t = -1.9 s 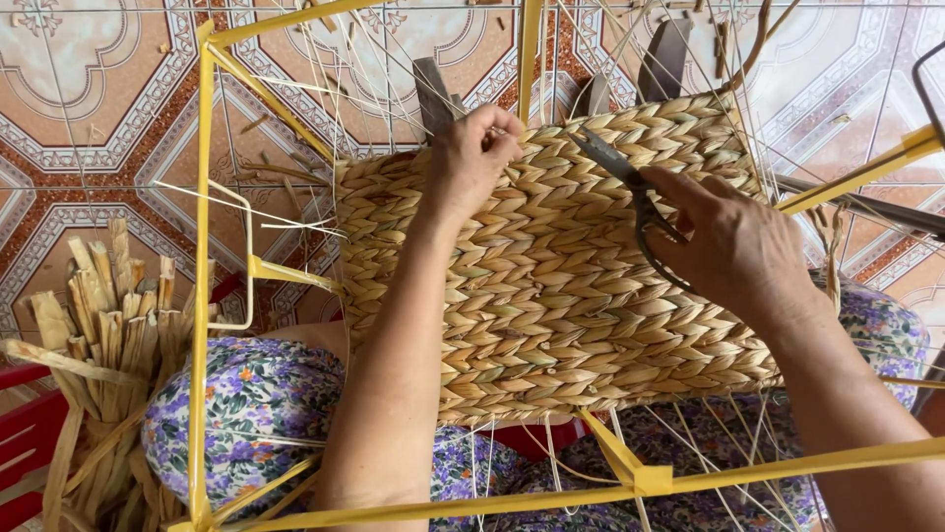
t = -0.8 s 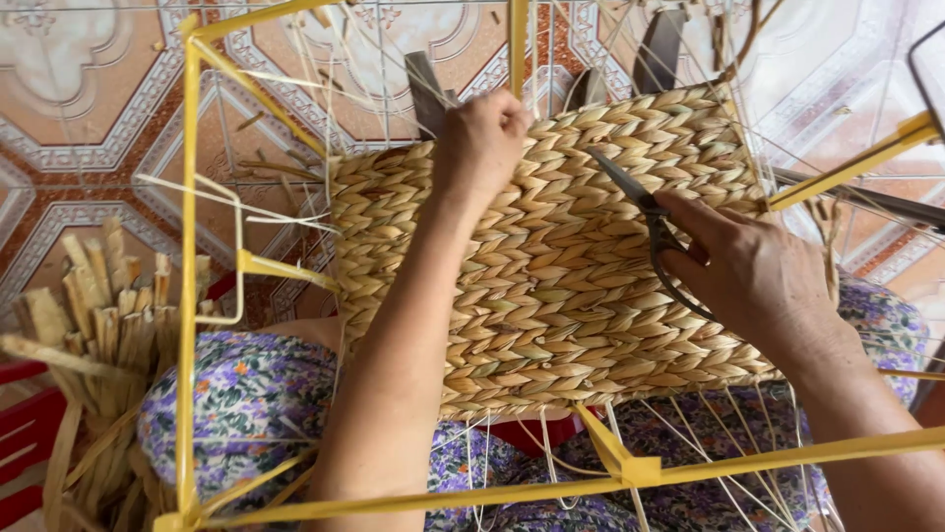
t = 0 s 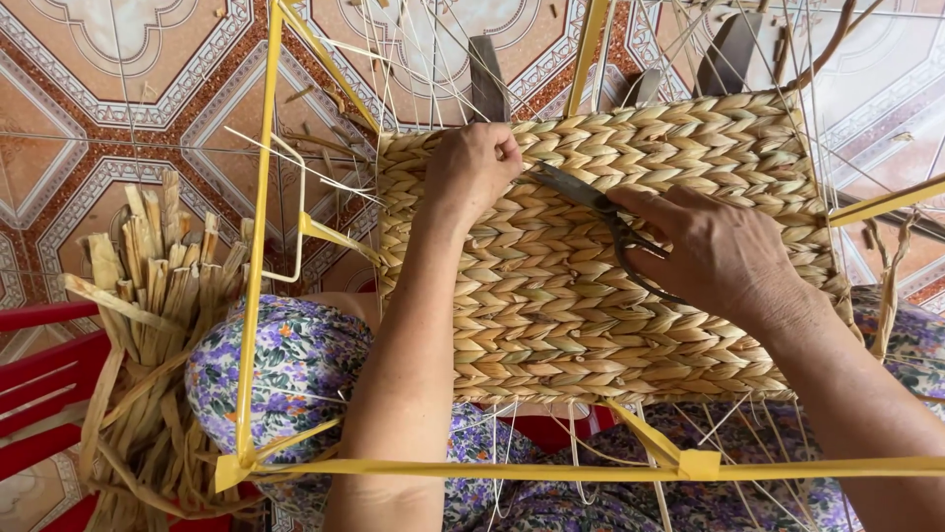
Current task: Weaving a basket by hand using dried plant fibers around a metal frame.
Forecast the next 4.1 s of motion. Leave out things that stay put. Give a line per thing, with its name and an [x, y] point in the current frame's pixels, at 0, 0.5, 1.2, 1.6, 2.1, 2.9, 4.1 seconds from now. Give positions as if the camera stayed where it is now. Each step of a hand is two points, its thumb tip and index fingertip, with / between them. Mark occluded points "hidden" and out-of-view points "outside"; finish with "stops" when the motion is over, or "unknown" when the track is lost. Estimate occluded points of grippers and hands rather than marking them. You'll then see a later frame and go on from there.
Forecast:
metal scissors: [604, 205] [593, 200] [598, 209] [592, 209] [566, 216] [575, 213] [508, 241]
left hand: [516, 158]/[510, 162] [517, 167]/[511, 163] [504, 168]/[503, 168] [511, 172]/[502, 170] [508, 175]/[501, 173] [464, 172]/[455, 175] [405, 182]/[400, 184]
right hand: [624, 249]/[616, 191] [610, 248]/[595, 183] [617, 249]/[600, 196] [610, 249]/[597, 198] [583, 253]/[574, 203] [598, 261]/[588, 203] [534, 279]/[501, 218]

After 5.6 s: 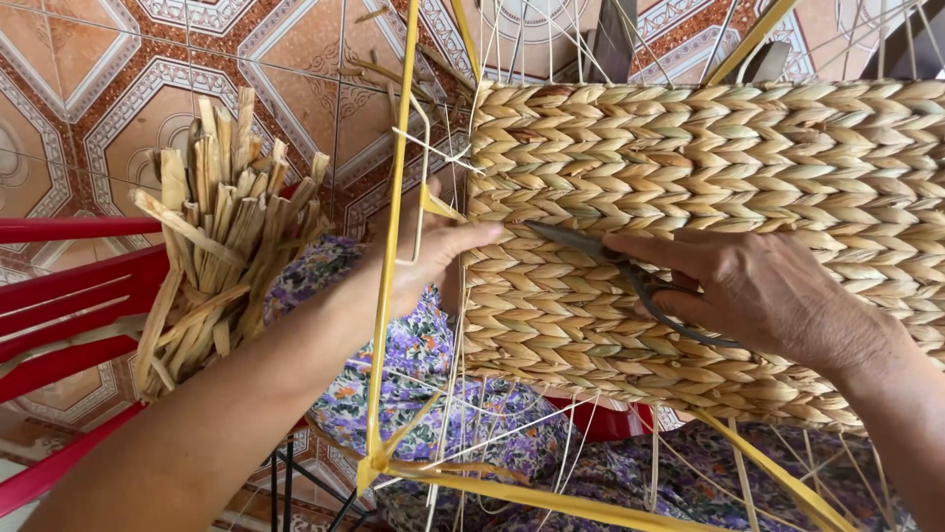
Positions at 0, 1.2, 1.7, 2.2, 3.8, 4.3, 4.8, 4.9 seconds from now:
metal scissors: [610, 254] [685, 250] [683, 228] [673, 231] [673, 228] [751, 334] [846, 416] [759, 301]
woven basket with yellow metal frame: [709, 244] [724, 203] [723, 179] [788, 194] [788, 194] [788, 194] [777, 185] [780, 182]
left hand: [490, 231]/[435, 186] [543, 162]/[491, 143] [534, 175]/[493, 147] [615, 194]/[632, 173] [768, 91]/[802, 60] [490, 102]/[500, 93] [553, 154]/[576, 145] [559, 146]/[562, 147]
right hand: [653, 311]/[614, 246] [696, 301]/[692, 230] [694, 281]/[696, 213] [683, 286]/[685, 215] [676, 279]/[689, 209] [755, 386]/[777, 327] [880, 463]/[873, 387] [760, 359]/[754, 285]

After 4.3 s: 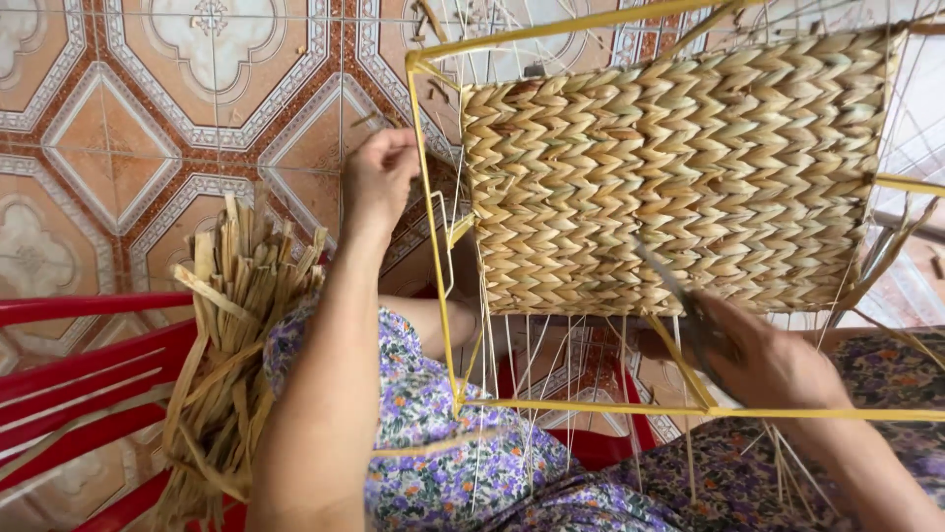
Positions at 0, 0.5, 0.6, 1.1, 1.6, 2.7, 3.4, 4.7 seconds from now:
metal scissors: [688, 306] [753, 351] [658, 267] [551, 202] [530, 206] [568, 196] [562, 195] [588, 184]
woven basket with yellow metal frame: [667, 185] [654, 171] [654, 169] [642, 175] [641, 171] [645, 176] [648, 179] [653, 177]
left hand: [411, 151]/[417, 143] [477, 183]/[493, 173] [480, 176]/[482, 176] [465, 190]/[461, 185] [465, 192]/[456, 184] [474, 166]/[474, 160] [481, 168]/[477, 163] [488, 143]/[483, 139]
right hand: [701, 352]/[709, 296] [789, 384]/[767, 320] [670, 315]/[652, 254] [582, 238]/[559, 184] [554, 243]/[527, 187] [588, 237]/[568, 179] [585, 236]/[559, 177] [606, 221]/[590, 167]

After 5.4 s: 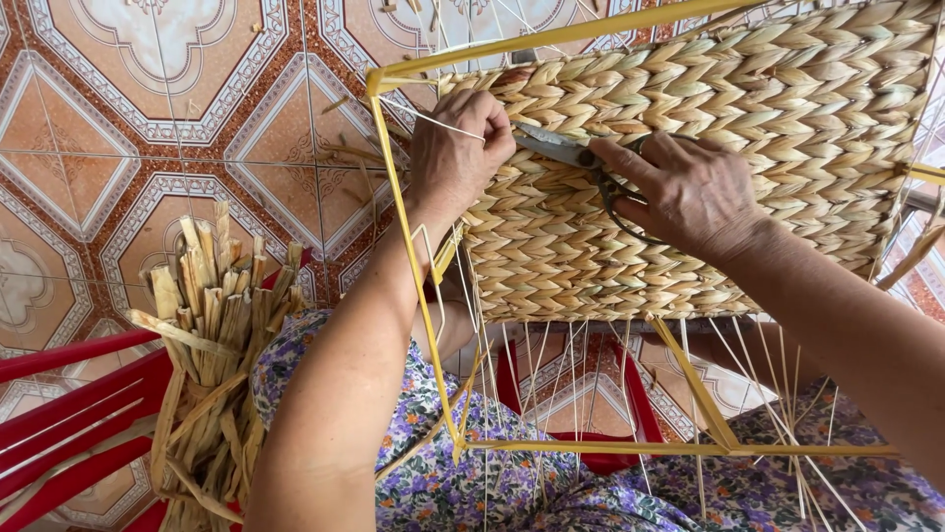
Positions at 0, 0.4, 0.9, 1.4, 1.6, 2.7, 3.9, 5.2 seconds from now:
metal scissors: [591, 160] [595, 192] outside outside outside [805, 135] [897, 145] [884, 175]
woven basket with yellow metal frame: [672, 174] [671, 188] [646, 168] [668, 156] [639, 150] [611, 151] [607, 138] [599, 145]
left hand: [503, 125]/[493, 126] [493, 117]/[488, 117] [317, 218]/[225, 126] [733, 198]/[805, 121] [750, 163]/[788, 76] [700, 73]/[715, 53] [798, 50]/[814, 36] [798, 78]/[846, 60]
right hand: [609, 207]/[594, 137] [613, 231]/[605, 172] outside outside outside [834, 169]/[819, 117] [882, 191]/[919, 134] [860, 228]/[901, 171]

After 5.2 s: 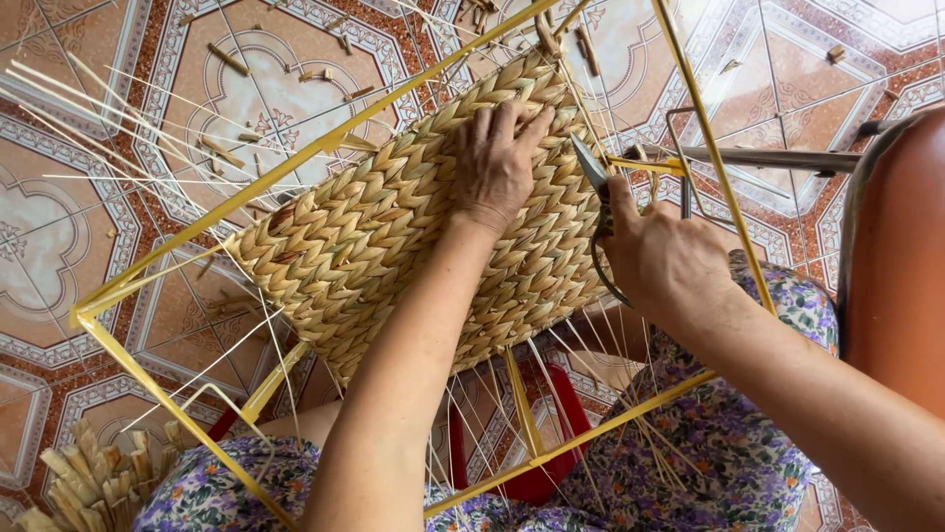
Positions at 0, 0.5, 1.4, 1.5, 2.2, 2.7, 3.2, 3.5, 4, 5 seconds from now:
metal scissors: [605, 192] [610, 217] [585, 280] [588, 284] [562, 268] [516, 333] [490, 331] [491, 330] [492, 321] outside
woven basket with yellow metal frame: [428, 229] [443, 251] [457, 256] [462, 257] [458, 263] [453, 275] [457, 272] [456, 270] [459, 260] [419, 328]
left hand: [525, 132]/[548, 109] [484, 162]/[505, 159] [502, 215]/[504, 219] [500, 211]/[502, 215] [493, 214]/[488, 211] [445, 272]/[443, 275] [426, 312]/[424, 313] [432, 301]/[428, 299] [429, 291]/[427, 294] [112, 478]/[79, 484]
right hand: [608, 242]/[620, 182] [613, 263]/[627, 212] [605, 328]/[591, 269] [606, 324]/[591, 265] [583, 311]/[562, 250] [554, 363]/[517, 304] [528, 362]/[485, 311] [521, 359]/[483, 315] [527, 346]/[488, 301] outside

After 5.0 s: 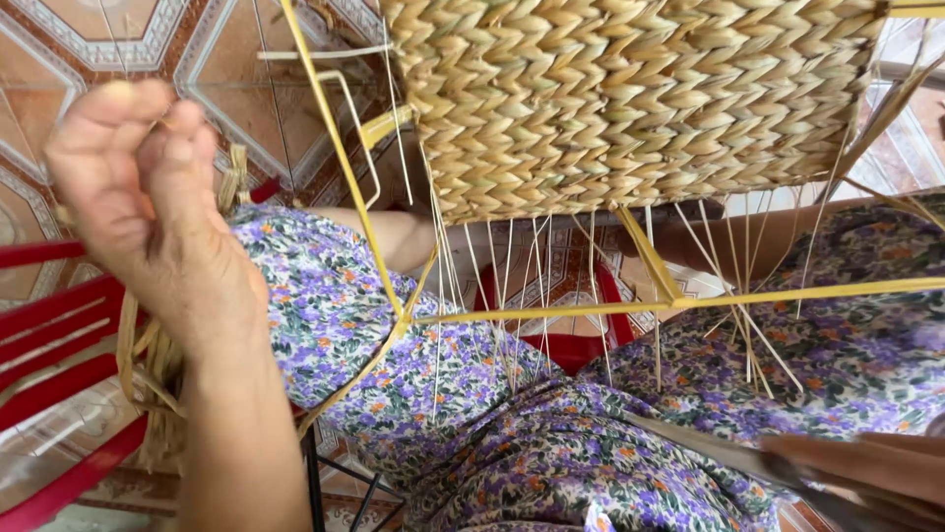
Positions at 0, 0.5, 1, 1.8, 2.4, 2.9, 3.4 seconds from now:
metal scissors: [775, 468] [556, 250] [560, 248] [555, 239] [854, 453] outside outside
woven basket with yellow metal frame: [628, 81] [617, 71] [620, 60] [627, 56] [589, 48] [647, 108] [585, 54]
left hand: [208, 127]/[168, 114] [420, 185]/[403, 162] [441, 177]/[428, 153] [444, 180]/[430, 153] [370, 201]/[364, 182] [421, 340]/[443, 296] [154, 152]/[235, 138]
right hand: [793, 493]/[755, 434] [570, 289]/[568, 233] [569, 285]/[570, 231] [567, 277]/[568, 226] [876, 511]/[856, 435] outside outside

